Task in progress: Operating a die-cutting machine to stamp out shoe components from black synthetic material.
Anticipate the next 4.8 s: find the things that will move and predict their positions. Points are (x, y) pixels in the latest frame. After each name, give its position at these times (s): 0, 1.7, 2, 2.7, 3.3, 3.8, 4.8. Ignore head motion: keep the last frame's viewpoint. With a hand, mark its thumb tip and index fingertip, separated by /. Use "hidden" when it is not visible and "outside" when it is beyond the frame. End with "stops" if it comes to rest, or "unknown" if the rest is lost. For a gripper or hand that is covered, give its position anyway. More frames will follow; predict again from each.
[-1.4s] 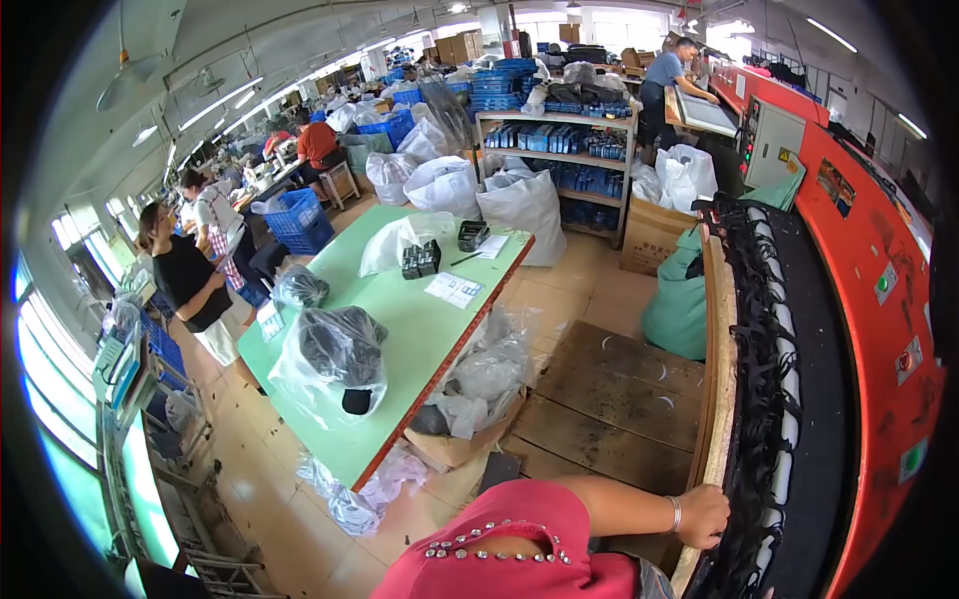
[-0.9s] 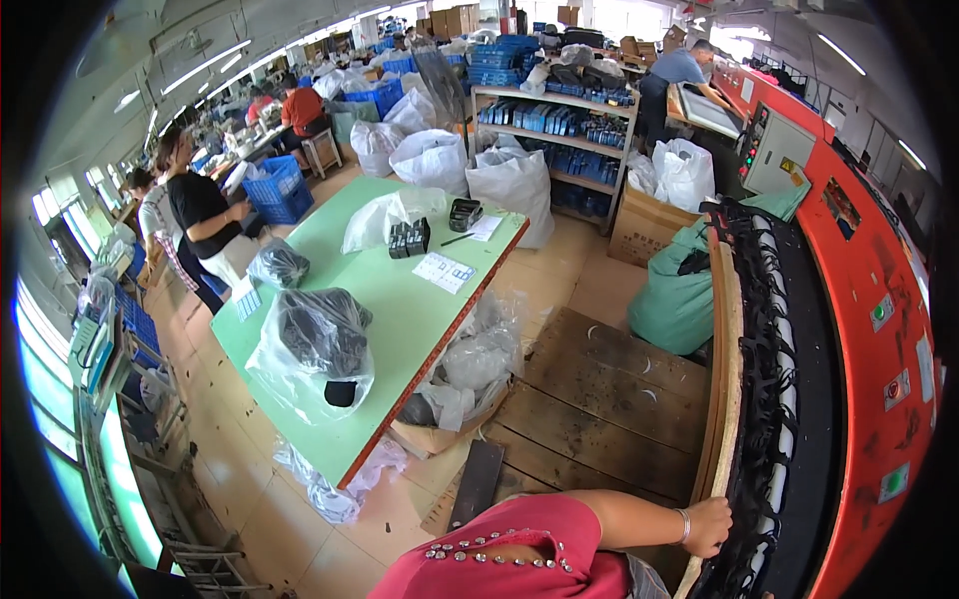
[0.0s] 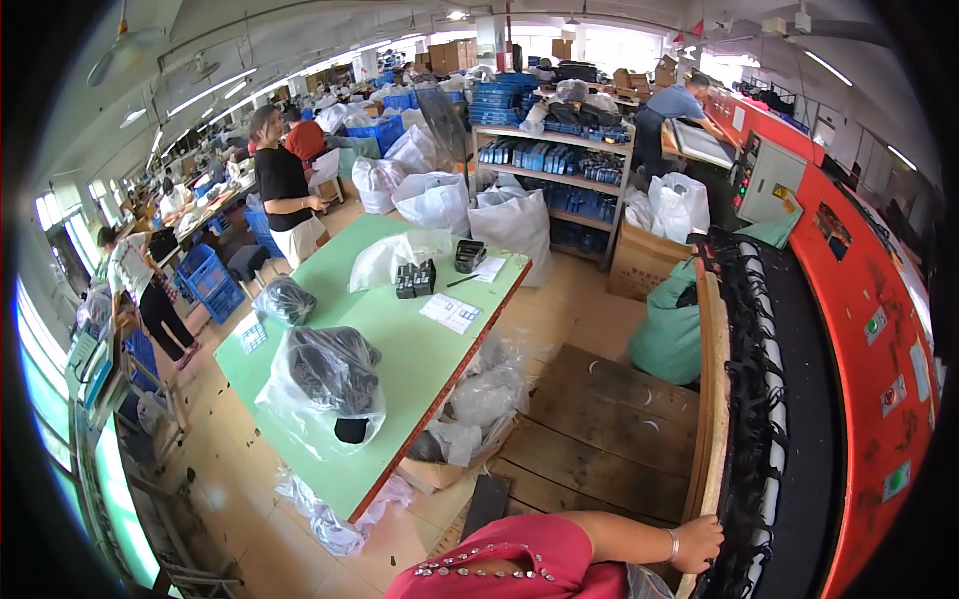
left hand: (705, 568)/(704, 558) (695, 563)/(685, 556) (701, 554)/(690, 547) (706, 541)/(696, 534) (771, 588)/(775, 586) (772, 585)/(784, 578) (851, 330)/(845, 303)

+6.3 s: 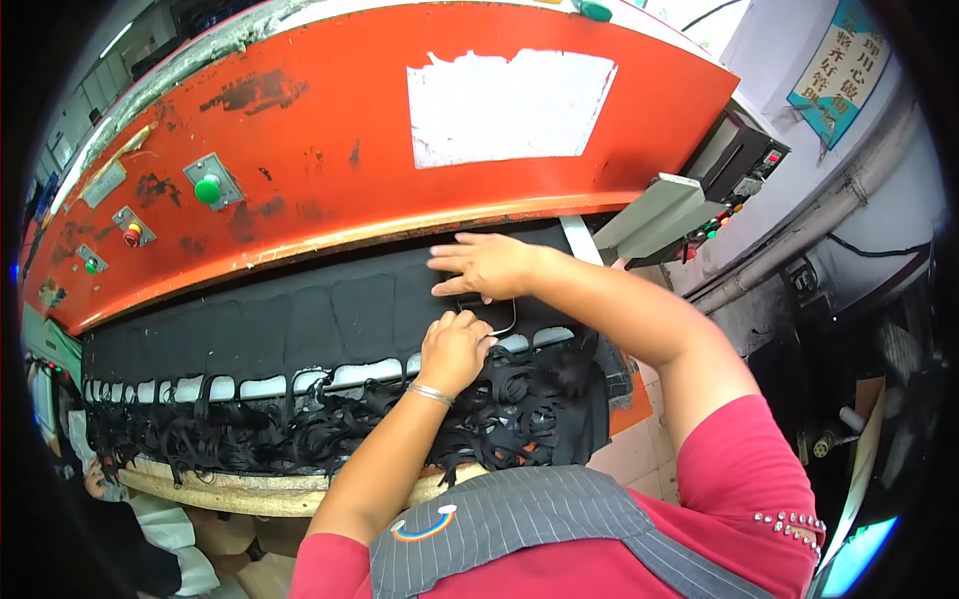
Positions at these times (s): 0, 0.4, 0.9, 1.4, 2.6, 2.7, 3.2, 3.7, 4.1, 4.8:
metal cutting die: (487, 305) (489, 300) (490, 307) (498, 316) (498, 319) (534, 310) (535, 269) (546, 278) stops
left hand: (494, 341)/(487, 334) (495, 335)/(491, 333) (500, 342)/(493, 337) (528, 353)/(516, 359) (546, 355)/(519, 329) (549, 365)/(515, 327) (508, 349)/(511, 327) (503, 349)/(512, 328) (503, 346)/(514, 323) (499, 339)/(506, 315)
right hand: (481, 294)/(443, 293) (489, 292)/(448, 292) (479, 295)/(445, 290) (497, 310)/(463, 297) (522, 322)/(523, 323) (528, 288)/(529, 303) (547, 253)/(545, 248) (551, 321)/(563, 286) (554, 334)/(561, 297) (552, 327)/(556, 281)

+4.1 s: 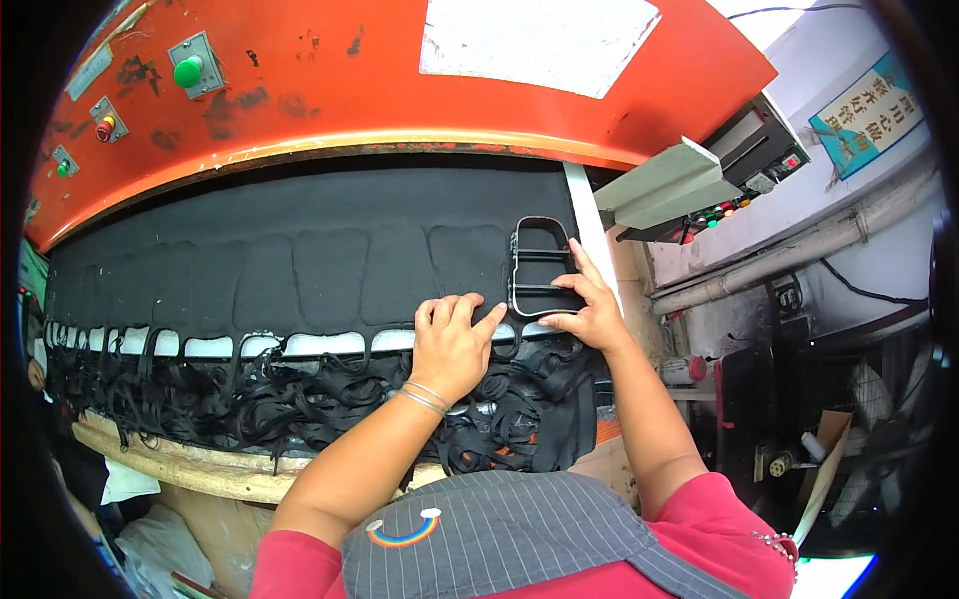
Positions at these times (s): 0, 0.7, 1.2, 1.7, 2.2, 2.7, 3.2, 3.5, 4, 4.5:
metal cutting die: (542, 267) (543, 266) hidden hidden hidden hidden (572, 272) (574, 311) (575, 318) (564, 354)
wood-edged sliding press table with black material: (300, 329) (300, 329) (300, 329) (300, 329) (225, 288) (187, 305) (171, 361) (147, 413) stops
left hand: (484, 335)/(502, 310) (482, 328)/(495, 301) (108, 277)/(103, 261) unknown
right hand: (542, 327)/(557, 286) (541, 319)/(555, 267) (411, 293)/(421, 239) (99, 177)/(107, 155) (331, 454)/(329, 403) (437, 423)/(437, 393) (549, 297)/(570, 271) (557, 335)/(566, 303) (598, 361)/(591, 304) (571, 382)/(570, 332)

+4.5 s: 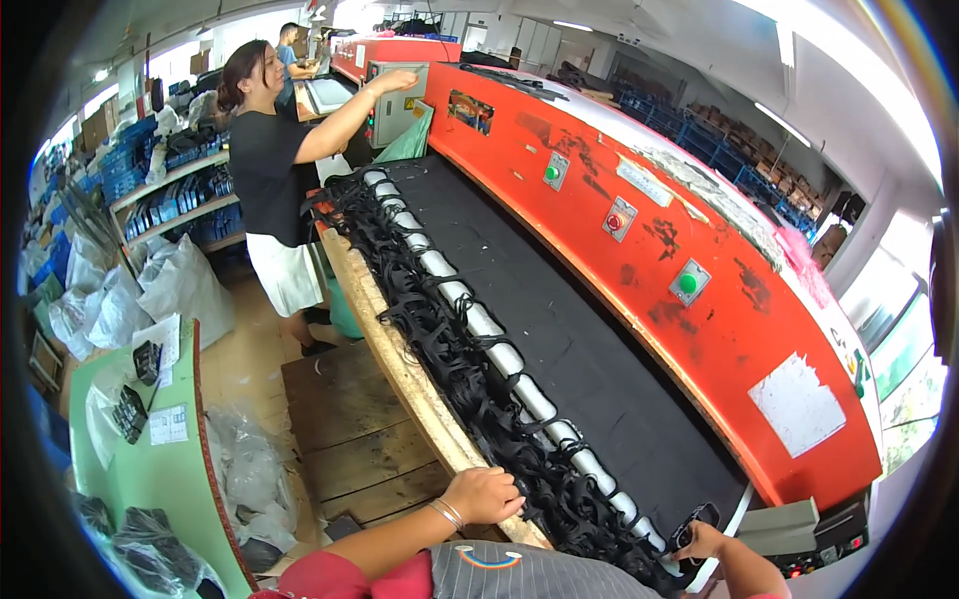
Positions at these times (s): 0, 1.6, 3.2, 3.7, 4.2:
metal cutting die: (692, 535) (619, 540) (627, 529) stops
left hand: (523, 501)/(503, 502) (533, 516)/(511, 519) (529, 525)/(518, 522) (299, 360)/(280, 320) (422, 387)/(408, 394)
right hand: (670, 560)/(686, 541) (635, 569)/(644, 541) (705, 528)/(727, 510) unknown

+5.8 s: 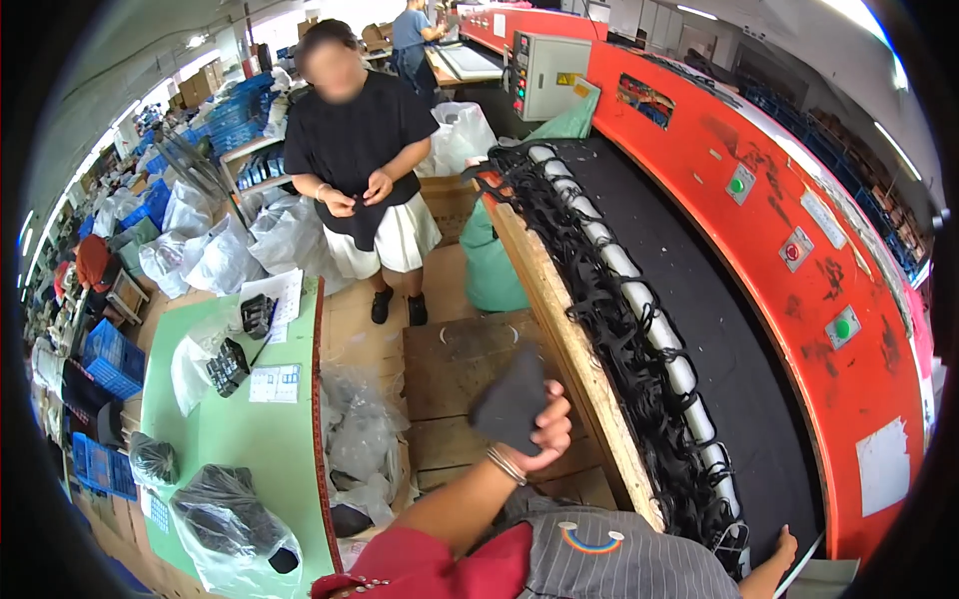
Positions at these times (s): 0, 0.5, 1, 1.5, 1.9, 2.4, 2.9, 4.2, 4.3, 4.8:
stack of black cut pieces: (512, 401) (515, 368) (560, 370) (714, 424) (716, 433) (715, 473) (762, 443) (774, 440) (772, 431) (753, 422)
second stack of black cut pieces: hidden hidden (783, 528) (750, 474) (747, 470) (714, 479) hidden hidden hidden hidden
third stack of black cut pieces: hidden hidden hidden hidden hidden hidden hidden (777, 485) (779, 490) (742, 500)
left hand: (537, 387)/(555, 392) (532, 354)/(561, 358) (575, 354)/(607, 366) (719, 405)/(717, 399) (723, 418)/(725, 411) (744, 442)/(733, 460) (770, 432)/(771, 425) (778, 438)/(782, 424) (775, 430)/(778, 417) (758, 412)/(758, 407)
right hand: (786, 508)/(781, 520) (777, 518)/(777, 526) (784, 520)/(787, 517) (763, 481)/(757, 478) (745, 485)/(749, 460) (728, 465)/(730, 448) (774, 474)/(772, 488) (778, 502)/(787, 492) (774, 509)/(783, 498) (750, 506)/(746, 491)

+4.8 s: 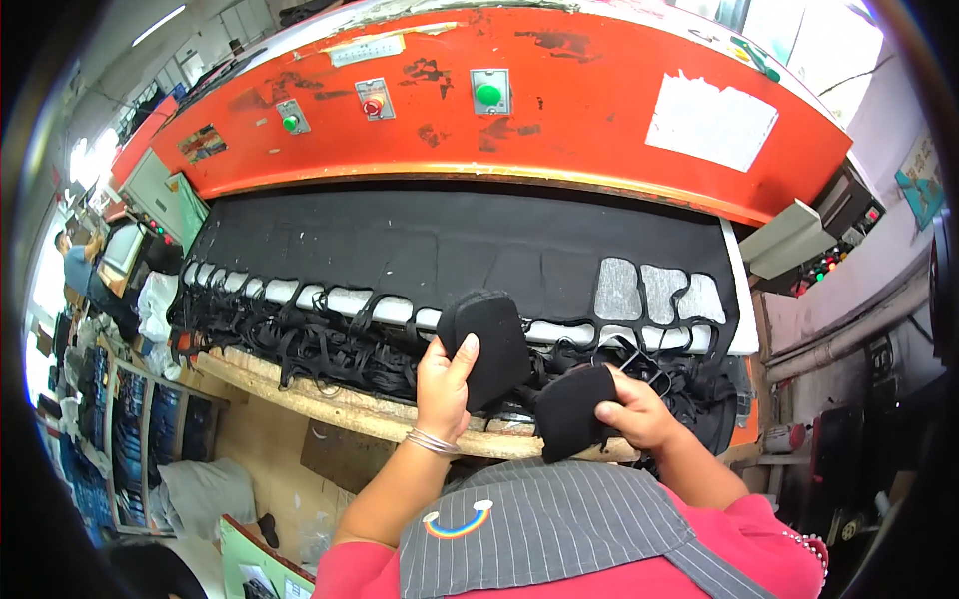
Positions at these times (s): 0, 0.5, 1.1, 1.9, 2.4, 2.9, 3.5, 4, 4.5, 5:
stack of black cut pieces: (487, 347) (445, 392) (407, 288) (550, 268) (542, 261) (516, 251) (529, 256) (534, 266) (440, 280) (452, 291)
third stack of black cut pieces: (577, 410) (451, 390) hidden hidden hidden hidden hidden hidden hidden hidden
thin bunch of black cut pieces: hidden hidden hidden hidden hidden (561, 250) (559, 246) (555, 274) (518, 261) (496, 281)
left hand: (477, 338)/(481, 323) (408, 383)/(435, 362) (402, 286)/(419, 274) (559, 254)/(569, 251) (551, 258)/(553, 254) (496, 265)/(510, 256) (511, 257)/(523, 260) (544, 251)/(544, 254) (438, 271)/(448, 275) (461, 279)/(467, 278)
right hand: (592, 410)/(575, 393) (476, 388)/(480, 372) (588, 245)/(600, 261) (584, 226)/(570, 250) (564, 235)/(590, 249) (573, 267)/(579, 264) (565, 265)/(576, 261) (568, 254)/(570, 251) (537, 239)/(554, 235) (515, 309)/(523, 279)

